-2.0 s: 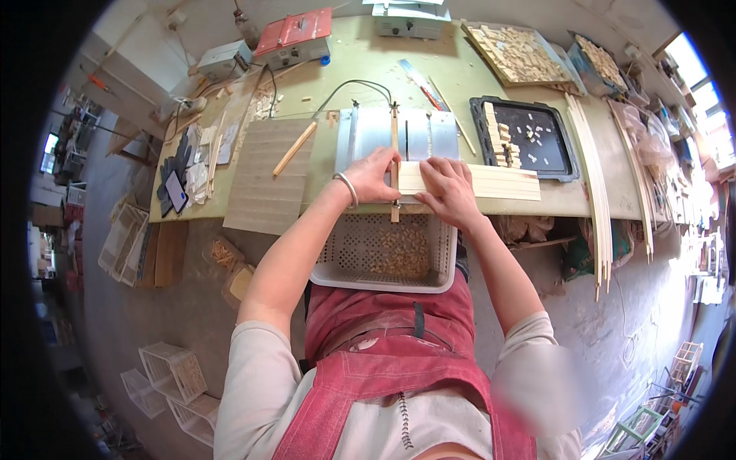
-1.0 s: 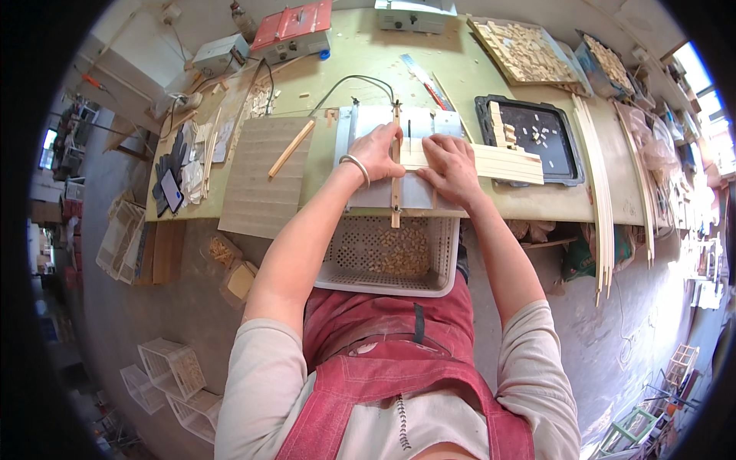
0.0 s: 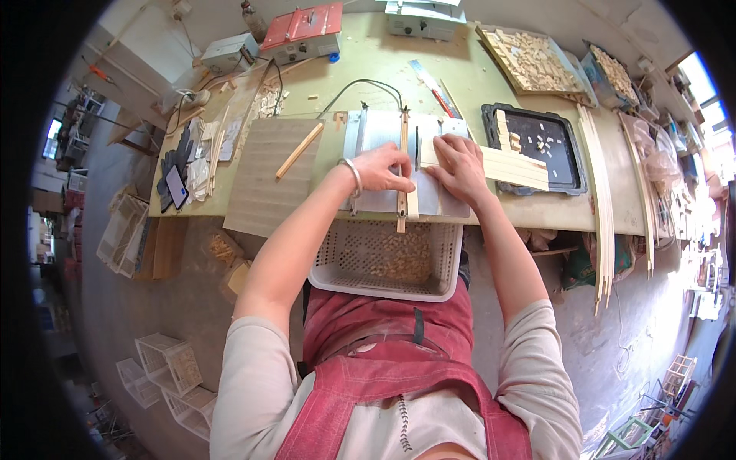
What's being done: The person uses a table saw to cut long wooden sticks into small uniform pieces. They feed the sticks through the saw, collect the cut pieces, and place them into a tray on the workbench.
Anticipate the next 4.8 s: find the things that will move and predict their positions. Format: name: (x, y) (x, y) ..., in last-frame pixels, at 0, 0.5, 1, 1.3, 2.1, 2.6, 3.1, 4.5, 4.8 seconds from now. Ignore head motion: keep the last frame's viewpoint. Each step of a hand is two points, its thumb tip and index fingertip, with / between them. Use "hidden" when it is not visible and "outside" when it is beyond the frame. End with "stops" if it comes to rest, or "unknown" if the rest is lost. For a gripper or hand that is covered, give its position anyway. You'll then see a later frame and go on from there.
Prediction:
bundle of pale wooden sticks: (483, 163) (476, 192) (474, 190) (475, 180) (473, 159) (480, 165) (485, 194) (472, 172) (470, 162)
left hand: (409, 190)/(402, 175) (407, 199)/(407, 168) (406, 200)/(405, 167) (404, 191)/(404, 158) (407, 168)/(404, 138) (404, 192)/(397, 180) (391, 184)/(406, 189) (404, 181)/(403, 150) (405, 170)/(404, 141)
right hand: (431, 170)/(437, 140) (419, 204)/(430, 175) (434, 202)/(443, 167) (433, 192)/(443, 161) (434, 171)/(443, 140) (436, 172)/(446, 142) (439, 206)/(451, 172) unknown

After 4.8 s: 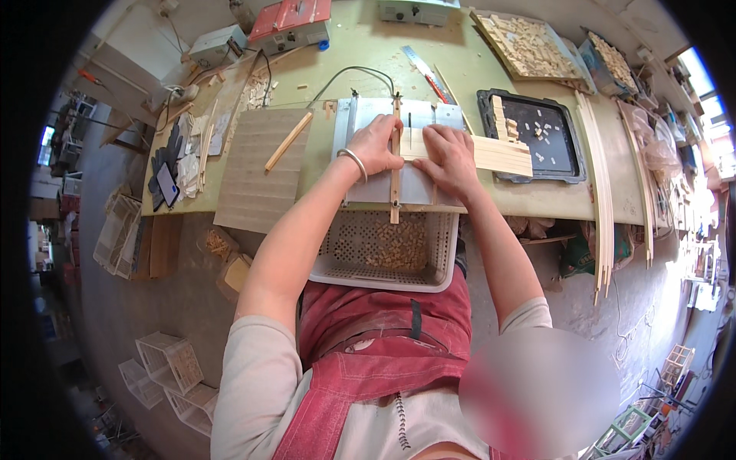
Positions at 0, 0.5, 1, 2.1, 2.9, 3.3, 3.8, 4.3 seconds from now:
bundle of pale wooden sticks: (466, 149) (466, 144) (472, 148) (464, 178) (464, 158) (464, 147) (469, 148) (461, 182)
row of small cut wooden pieces: hidden (406, 138) (406, 159) hidden hidden hidden hidden hidden
left hand: (399, 159)/(397, 129) (401, 155)/(398, 124) (398, 175)/(397, 142) (399, 190)/(398, 158) (397, 167)/(396, 137) (397, 156)/(396, 126) (395, 176)/(395, 144) (398, 189)/(396, 155)

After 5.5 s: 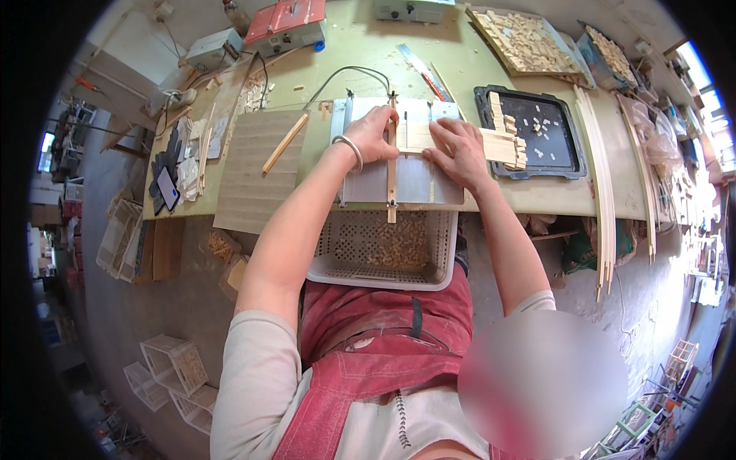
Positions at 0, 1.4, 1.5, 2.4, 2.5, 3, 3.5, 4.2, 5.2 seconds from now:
bundle of pale wooden sticks: (457, 140) (453, 172) (453, 168) (452, 142) (452, 140) (462, 170) (449, 177) (449, 164) (453, 139)
left hand: (395, 152)/(393, 122) (395, 187)/(393, 155) (394, 183)/(393, 152) (394, 153)/(393, 124) (395, 150)/(393, 121) (399, 192)/(397, 180) (395, 190)/(394, 156) (394, 178)/(393, 146) (392, 157)/(392, 127)
right hand: (427, 152)/(433, 127) (427, 190)/(433, 156) (426, 185)/(433, 153) (427, 156)/(432, 127) (427, 154)/(432, 125) (432, 184)/(439, 151) (416, 195)/(422, 162) (428, 180)/(433, 149) (430, 151)/(435, 123)

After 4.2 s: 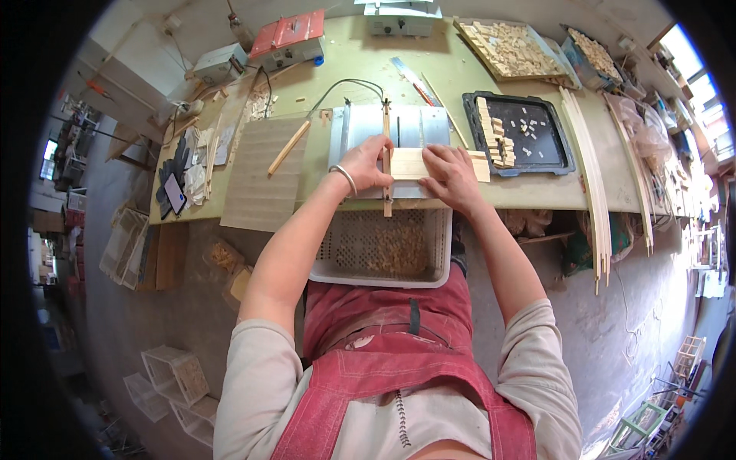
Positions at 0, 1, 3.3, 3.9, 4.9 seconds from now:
bundle of pale wooden sticks: (440, 164) (444, 142) (445, 175) (432, 175) (428, 151)
left hand: (390, 180)/(389, 151) (388, 160)/(388, 133) (391, 184)/(388, 176) (394, 191)/(391, 161) (390, 167)/(387, 139)
right hand: (422, 180)/(426, 151) (423, 154)/(427, 128) (417, 190)/(423, 160) (422, 191)/(429, 161) (420, 167)/(425, 142)

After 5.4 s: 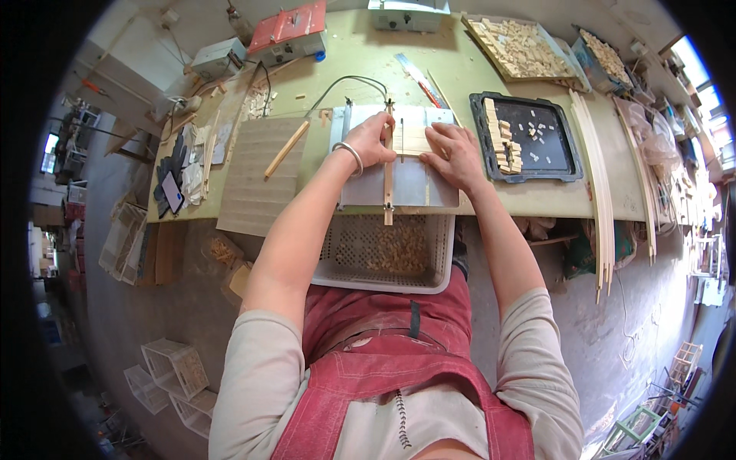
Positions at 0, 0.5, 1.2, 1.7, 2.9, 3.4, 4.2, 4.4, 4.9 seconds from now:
bundle of pale wooden sticks: (431, 140) (438, 182) (425, 164) (425, 146) (419, 177) (422, 170) (421, 143) (425, 139) (419, 185)
row of small cut wooden pieces: hidden hidden hidden hidden hidden hidden (397, 142) (397, 141) (399, 257)
left hand: (393, 156)/(390, 128) (396, 197)/(392, 184) (392, 179)/(389, 148) (392, 162)/(390, 132) (395, 195)/(392, 162) (393, 188)/(391, 156) (393, 158)/(390, 130) (394, 159)/(390, 130) (394, 185)/(389, 168)
right hand: (424, 156)/(429, 133) (426, 198)/(432, 168) (414, 180)/(420, 154) (414, 162)/(419, 137) (408, 198)/(415, 165) (423, 187)/(427, 160) (422, 160)/(426, 135) (423, 156)/(427, 131) (419, 203)/(424, 173)

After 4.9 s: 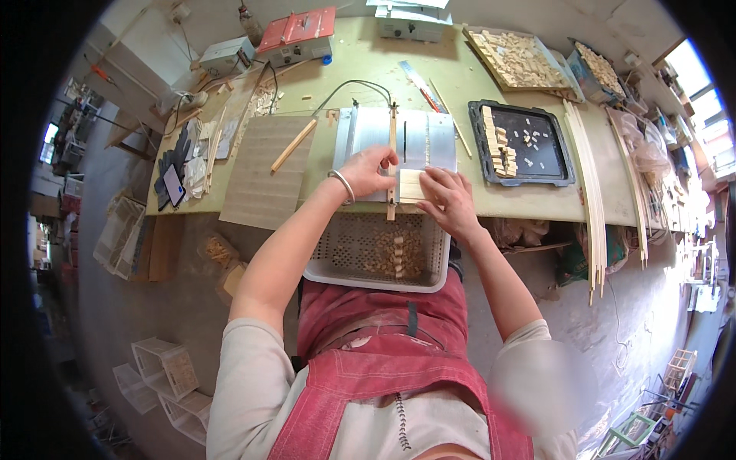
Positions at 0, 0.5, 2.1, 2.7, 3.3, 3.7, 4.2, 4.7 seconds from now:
bundle of pale wooden sticks: (420, 186) (415, 170) (413, 181) (414, 176) (414, 157) (415, 146) (424, 169) (409, 180)
row of small cut wooden pieces: hidden hidden hidden hidden hidden (401, 145) (403, 208) hidden
left hand: (396, 185)/(391, 169) (394, 184)/(393, 154) (398, 194)/(395, 164) (395, 194)/(395, 164) (395, 171)/(393, 142) (397, 160)/(393, 132) (396, 192)/(393, 175) (394, 195)/(393, 163)
right hand: (420, 203)/(424, 175) (414, 187)/(418, 161) (405, 202)/(411, 169) (421, 195)/(423, 171) (420, 174)/(422, 151) (420, 163)/(423, 141) (425, 187)/(429, 161) (412, 199)/(414, 172)

